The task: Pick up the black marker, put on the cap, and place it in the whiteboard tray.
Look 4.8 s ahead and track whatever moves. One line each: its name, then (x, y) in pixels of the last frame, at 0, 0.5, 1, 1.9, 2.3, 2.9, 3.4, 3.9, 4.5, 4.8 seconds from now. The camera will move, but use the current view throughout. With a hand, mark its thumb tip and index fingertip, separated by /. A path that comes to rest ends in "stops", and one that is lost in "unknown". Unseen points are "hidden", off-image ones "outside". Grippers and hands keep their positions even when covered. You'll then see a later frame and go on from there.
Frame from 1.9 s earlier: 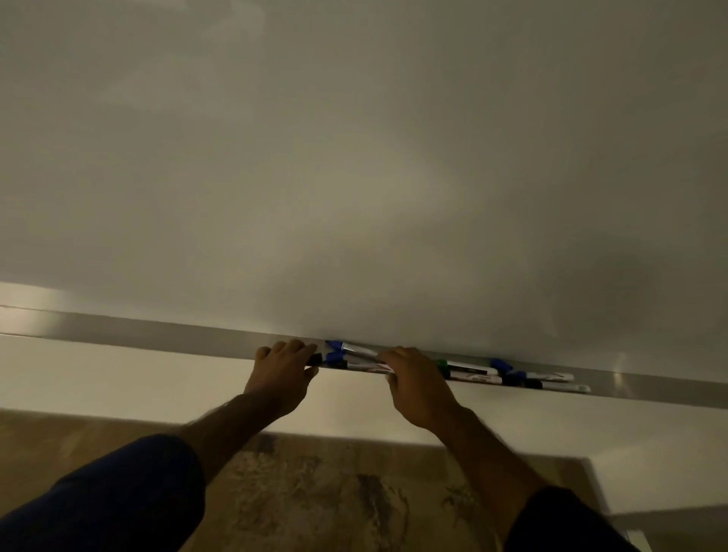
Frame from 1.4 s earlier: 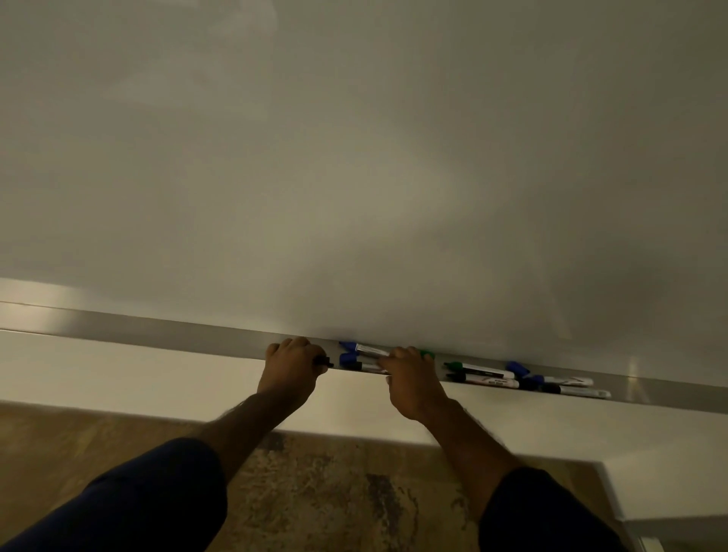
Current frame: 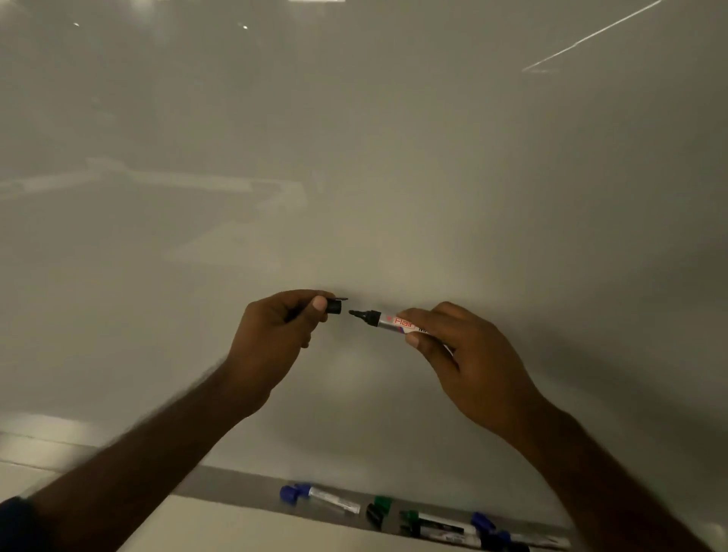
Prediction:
black marker: (396, 324) (398, 301) (409, 310) (397, 328) (374, 368) (329, 471) (316, 513) (317, 513) (328, 516) (328, 516)
black marker cap: (331, 306) (343, 290) (368, 306) (364, 325) (346, 362) (307, 467) (296, 509) stops
left hand: (318, 297)/(332, 296) (327, 278)/(344, 273) (351, 301)/(366, 307) (349, 322)/(363, 324) (331, 365)/(342, 347) (294, 468)/(302, 456) (290, 503)/(296, 495) (289, 508)/(296, 495) (280, 489)/(288, 483) (283, 489)/(283, 489)
right hand: (412, 329)/(395, 313) (416, 307)/(397, 287) (424, 314)/(410, 294) (403, 326)/(396, 330) (385, 369)/(375, 363) (340, 472)/(337, 460) (328, 504)/(325, 504) (328, 510)/(326, 505) (349, 498)/(347, 506) (350, 498)/(349, 505)

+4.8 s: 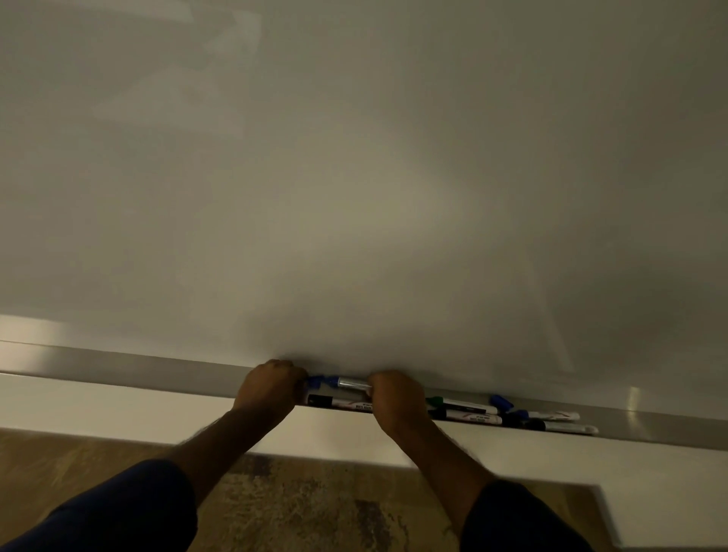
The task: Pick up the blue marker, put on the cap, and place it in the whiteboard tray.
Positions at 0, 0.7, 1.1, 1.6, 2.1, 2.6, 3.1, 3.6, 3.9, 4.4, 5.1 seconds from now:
blue marker: (354, 385) (397, 374) (436, 330) (518, 244) (596, 199) (641, 187) (633, 203) (628, 218) (540, 244) (403, 335) (353, 387)
blue marker cap: (314, 382) (313, 383) (340, 344) (427, 228) (545, 158) (608, 153) (616, 192) (591, 209) (501, 237) (366, 334) (329, 385)
left hand: (305, 384)/(305, 383) (316, 382)/(309, 386) (341, 350)/(340, 335) (405, 249)/(414, 219) (477, 185)/(508, 139) (522, 182)/(571, 144) (523, 186)/(585, 179) (521, 201)/(575, 198) (446, 231)/(499, 224) (349, 332)/(357, 318) (312, 384)/(319, 375)
right hand: (377, 390)/(375, 396) (417, 379)/(417, 374) (466, 341)/(463, 336) (589, 264)/(573, 239) (699, 214)/(681, 186) outside/(719, 178) outside/(693, 201) (717, 213)/(673, 219) (583, 249)/(562, 238) (425, 337)/(421, 333) (380, 393)/(373, 399)

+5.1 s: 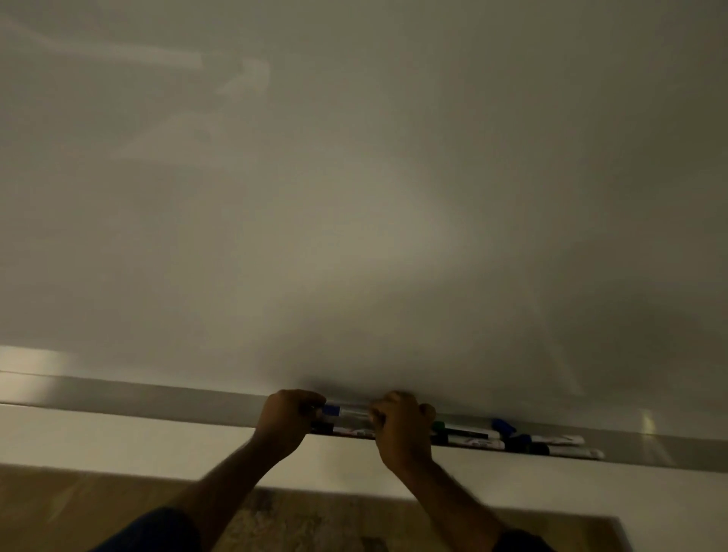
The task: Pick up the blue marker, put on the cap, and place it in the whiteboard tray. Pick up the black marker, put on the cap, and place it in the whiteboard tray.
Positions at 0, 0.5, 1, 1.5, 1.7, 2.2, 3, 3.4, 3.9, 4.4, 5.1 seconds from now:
blue marker: (354, 412) (350, 422) (350, 421) (371, 426) stops
black marker: (472, 442) (472, 442) (472, 442) (472, 442) (472, 442) (476, 443) (517, 402) (633, 319) outside outside outside
black marker cap: (404, 429) (404, 429) (404, 429) (404, 429) (404, 429) (407, 433) (430, 384) (494, 304) outside outside (713, 246)
left hand: (312, 409)/(320, 400) (307, 418)/(319, 407) (310, 415)/(318, 403) (346, 426)/(350, 413) (392, 430)/(399, 421) (407, 424)/(405, 419) (427, 385)/(437, 377) (484, 303)/(498, 286) (706, 239)/outside outside (666, 247)/outside
right hand: (381, 417)/(374, 424) (380, 423)/(366, 413) (378, 419)/(366, 412) (449, 420)/(438, 415) (472, 423)/(462, 420) (487, 437)/(477, 432) (525, 398)/(511, 393) (649, 320)/(622, 300) outside outside outside

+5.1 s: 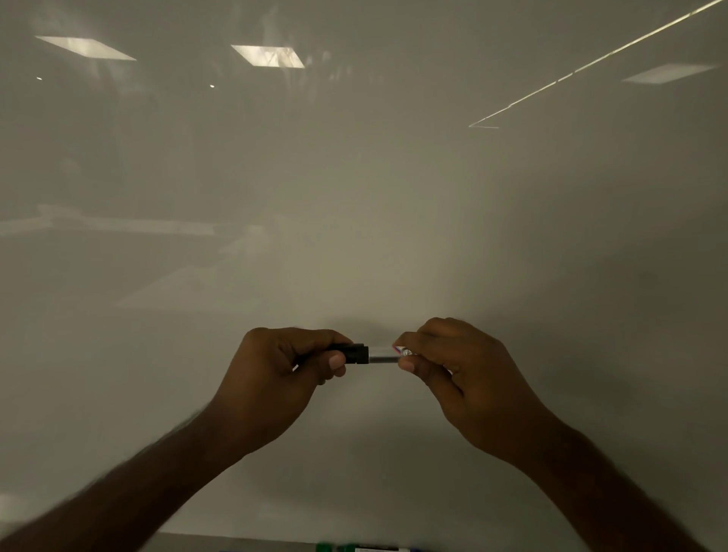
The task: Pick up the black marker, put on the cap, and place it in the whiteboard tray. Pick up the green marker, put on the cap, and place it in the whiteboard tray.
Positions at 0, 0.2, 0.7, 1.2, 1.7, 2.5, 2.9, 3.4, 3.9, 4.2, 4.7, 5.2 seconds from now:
black marker: (386, 354) (384, 358) (374, 423) (356, 525) outside stops
black marker cap: (353, 354) (352, 358) (349, 422) (334, 524) outside stops
green marker: (379, 550) (379, 550) (379, 550) (379, 550) (379, 550) outside outside outside (404, 507) (417, 446) (448, 375) (466, 376)
green marker cap: (324, 547) (324, 547) (324, 547) (324, 547) (324, 547) (324, 547) (326, 550) outside (341, 509) (344, 443) (372, 365) (403, 370)
left hand: (337, 356)/(356, 353) (337, 359)/(356, 355) (340, 426)/(351, 416) (328, 521)/(335, 514) (290, 542)/(304, 532) (307, 542)/(316, 531) outside outside (343, 508)/(343, 495) (342, 448)/(344, 438) (368, 378)/(381, 361) (399, 378)/(416, 355)
right hand: (406, 354)/(394, 345) (403, 356)/(390, 350) (388, 427)/(377, 421) (369, 520)/(361, 514) outside outside/(356, 548) outside outside (419, 516)/(418, 511) (428, 456)/(427, 451) (478, 386)/(457, 365) (499, 381)/(470, 359)

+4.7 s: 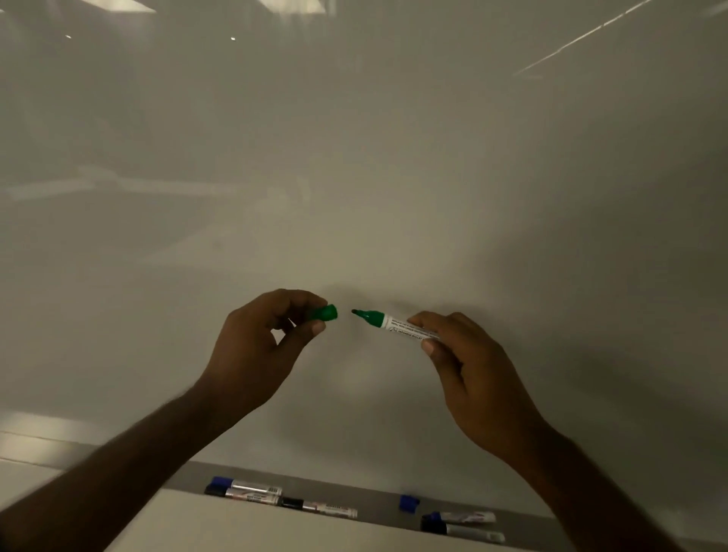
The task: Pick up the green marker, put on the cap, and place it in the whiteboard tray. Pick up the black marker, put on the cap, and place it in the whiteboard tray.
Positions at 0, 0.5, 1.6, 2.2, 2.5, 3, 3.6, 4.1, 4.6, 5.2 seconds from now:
green marker: (404, 327) (414, 326) (358, 346) (330, 461) (324, 494) (317, 498) (314, 498) (325, 498) stops
green marker cap: (325, 313) (351, 318) (329, 344) (309, 459) (303, 493) (291, 492) stops
left hand: (319, 325)/(327, 307) (343, 325)/(359, 302) (317, 348)/(330, 335) (296, 458)/(306, 446) (282, 488)/(299, 477) (255, 505)/(279, 467) (260, 506)/(277, 468) (292, 501)/(302, 473) (408, 519)/(413, 497) (441, 529)/(437, 514)
right hand: (428, 337)/(412, 317) (441, 332)/(417, 309) (371, 348)/(361, 339) (342, 463)/(337, 453) (338, 488)/(336, 481) (332, 500)/(325, 486) (326, 496)/(321, 486) (374, 492)/(370, 479) (470, 517)/(464, 513) (498, 530)/(486, 519)

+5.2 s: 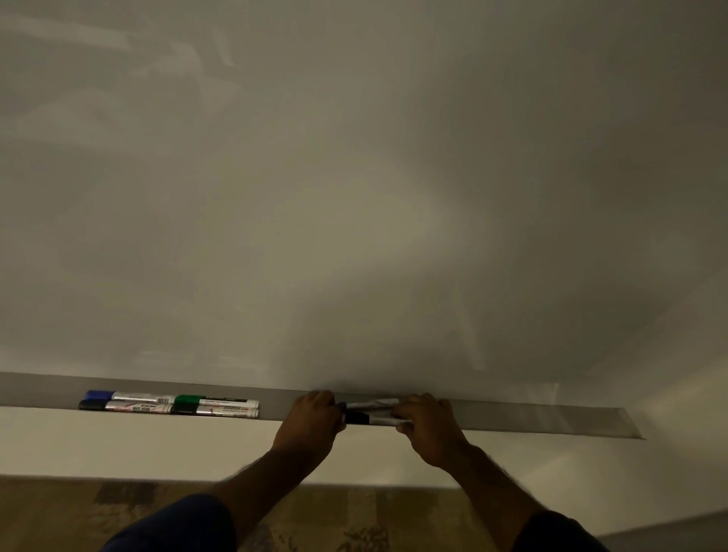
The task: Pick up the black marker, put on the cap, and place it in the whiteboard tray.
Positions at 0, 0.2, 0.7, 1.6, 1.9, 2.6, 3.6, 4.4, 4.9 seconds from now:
black marker: (384, 421) (386, 420) (389, 369) (306, 67) outside hidden (329, 301) (309, 405) (307, 413)
black marker cap: (342, 417) (328, 404) (283, 367) (114, 76) outside (139, 27) (298, 294) (290, 402) (288, 414)
left hand: (346, 420)/(344, 407) (353, 424)/(354, 401) (285, 374)/(291, 365) (109, 101)/(120, 48) (50, 36)/outside (104, 31)/outside (282, 297)/(299, 288) (277, 398)/(291, 390) (273, 402)/(287, 398)
right hand: (400, 416)/(391, 407) (399, 412)/(389, 402) (407, 370)/(399, 364) (394, 114)/(362, 78) (369, 48)/(326, 5) (319, 41)/(273, 8) (360, 302)/(349, 280) (332, 396)/(322, 391) (324, 403)/(322, 400)

